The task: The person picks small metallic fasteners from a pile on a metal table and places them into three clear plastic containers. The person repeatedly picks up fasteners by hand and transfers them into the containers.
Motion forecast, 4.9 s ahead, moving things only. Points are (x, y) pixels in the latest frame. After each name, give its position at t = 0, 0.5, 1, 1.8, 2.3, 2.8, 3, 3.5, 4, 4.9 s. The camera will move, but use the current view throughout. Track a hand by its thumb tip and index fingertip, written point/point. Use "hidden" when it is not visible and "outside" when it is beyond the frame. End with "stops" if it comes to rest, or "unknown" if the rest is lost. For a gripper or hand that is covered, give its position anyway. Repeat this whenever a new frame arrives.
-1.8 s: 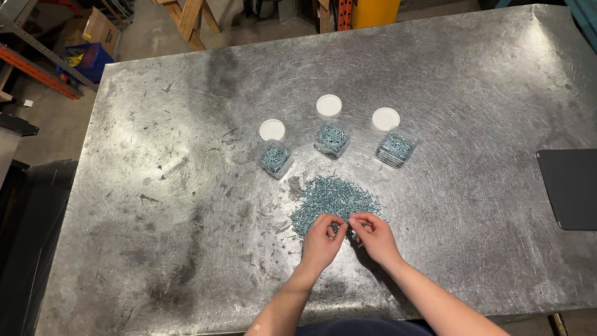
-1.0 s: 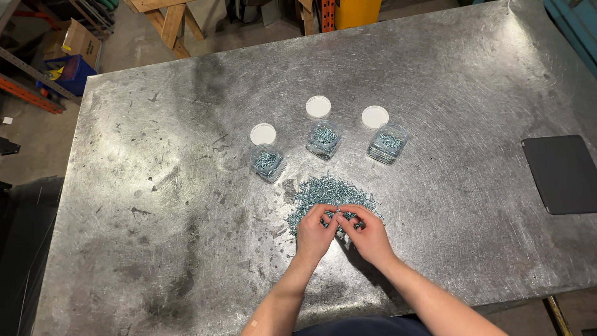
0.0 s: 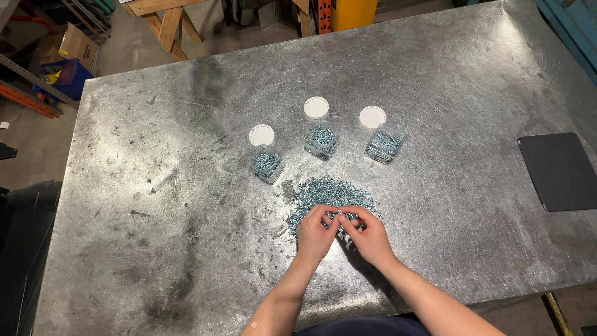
small metal screw: (340, 212) (339, 211) (351, 212) (387, 139) hidden hidden hidden hidden hidden hidden
small metal screw: hidden hidden hidden hidden hidden hidden hidden (349, 213) (341, 220) (339, 205)
left hand: (338, 216)/(337, 213) (339, 216)/(336, 213) (346, 228)/(342, 226) (314, 243)/(310, 237) (317, 243)/(313, 237) (322, 244)/(320, 238) (321, 244)/(319, 238) (340, 235)/(341, 232) (339, 219)/(338, 218) (337, 209)/(337, 206)
right hand: (342, 217)/(339, 212) (343, 214)/(339, 209) (355, 215)/(353, 211) (392, 139)/(390, 140) (370, 167)/(371, 173) (359, 214)/(361, 208) (357, 214)/(359, 209) (352, 217)/(348, 214) (343, 224)/(341, 219) (340, 212)/(338, 203)

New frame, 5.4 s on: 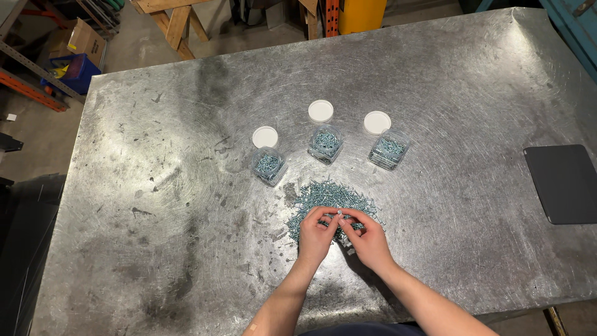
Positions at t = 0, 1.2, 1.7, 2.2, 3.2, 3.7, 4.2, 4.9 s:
small metal screw: (340, 213) (342, 212) (347, 220) (399, 173) hidden hidden hidden hidden
left hand: (338, 215)/(338, 211) (339, 215)/(341, 210) (344, 224)/(344, 221) (335, 250)/(333, 241) (326, 255)/(325, 251) (320, 255)/(319, 249) (321, 253)/(319, 246) (340, 245)/(339, 240)
right hand: (342, 224)/(340, 214) (345, 220)/(342, 210) (347, 224)/(346, 219) (400, 178)/(397, 173) (371, 151)/(371, 153) (335, 195)/(332, 190) (336, 193)/(335, 192) (342, 245)/(336, 247)

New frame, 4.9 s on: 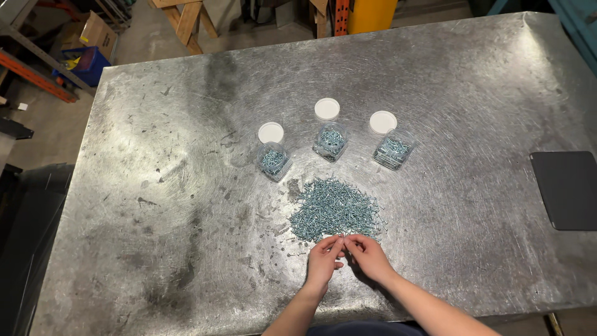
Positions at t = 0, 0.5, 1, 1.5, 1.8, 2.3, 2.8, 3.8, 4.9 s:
small metal screw: (343, 238) (345, 233) (346, 218) (346, 217) (339, 209) (338, 206) (344, 202) (384, 167) hidden
left hand: (342, 242)/(342, 237) (346, 236)/(346, 236) (346, 222)/(346, 219) (346, 220)/(345, 218) (338, 210)/(338, 208) (337, 209)/(338, 206) (342, 205)/(342, 201) (335, 225)/(335, 222) (317, 222)/(314, 215)
right hand: (344, 242)/(339, 243) (348, 238)/(345, 232) (347, 227)/(344, 216) (348, 227)/(344, 216) (343, 219)/(340, 206) (343, 217)/(340, 204) (348, 212)/(345, 199) (386, 168)/(386, 163) (343, 219)/(342, 215)

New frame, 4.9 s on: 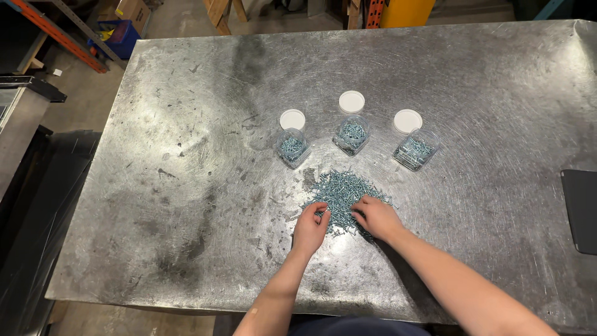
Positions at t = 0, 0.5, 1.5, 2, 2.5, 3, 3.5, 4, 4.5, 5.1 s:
small metal screw: hidden hidden (363, 202) (362, 194) (362, 192) (361, 193) (361, 194) (360, 194) (388, 185) (425, 143)
left hand: (329, 213)/(326, 207) (331, 224)/(331, 217) (360, 201)/(360, 200) (362, 198)/(362, 197) (361, 195)/(361, 192) (360, 196)/(359, 192) (359, 198)/(359, 194) (360, 198)/(358, 195) (353, 208)/(350, 206) (334, 214)/(333, 214)
right hand: (354, 214)/(353, 210) (351, 217)/(351, 214) (368, 209)/(364, 201) (364, 198)/(361, 191) (362, 199)/(363, 190) (362, 198)/(362, 190) (362, 199)/(360, 193) (361, 199)/(360, 192) (390, 188)/(389, 184) (428, 145)/(429, 144)

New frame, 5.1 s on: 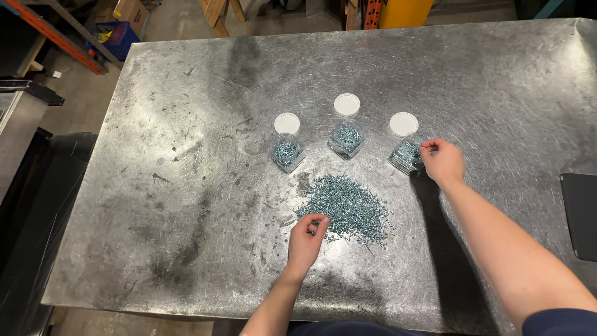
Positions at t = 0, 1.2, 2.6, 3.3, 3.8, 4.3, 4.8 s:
small metal screw: hidden hidden hidden (348, 201) (355, 218) (353, 207) (346, 195)
left hand: (326, 221)/(325, 220) (315, 222)/(315, 222) (323, 217)/(323, 218) (335, 215)/(337, 210) (354, 228)/(354, 220) (352, 210)/(352, 207) (346, 198)/(348, 195)
right hand: (423, 149)/(424, 148) (351, 195)/(349, 193) (354, 197)/(355, 193) (349, 207)/(348, 199) (357, 224)/(358, 216) (354, 211)/(355, 204) (348, 200)/(349, 194)

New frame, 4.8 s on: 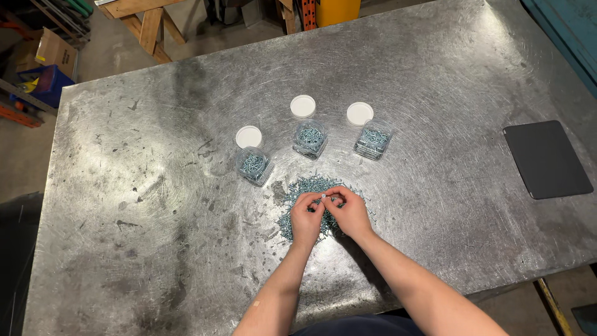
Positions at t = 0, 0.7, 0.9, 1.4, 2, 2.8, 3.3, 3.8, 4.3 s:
small metal screw: (323, 196) (322, 193) (323, 193) (323, 192) (330, 194) (380, 134) hidden hidden hidden
left hand: (323, 199)/(324, 196) (325, 195)/(326, 188) (324, 194)/(327, 186) (323, 194)/(327, 185) (327, 201)/(329, 193) (317, 214)/(320, 209) (311, 214)/(313, 209) (316, 219)/(318, 215) (324, 228)/(326, 224)
right hand: (326, 200)/(324, 194) (323, 198)/(325, 191) (323, 197)/(325, 191) (324, 196)/(326, 191) (330, 198)/(330, 194) (383, 136)/(384, 134) (368, 149)/(370, 138) (346, 210)/(345, 205) (344, 215)/(345, 214)

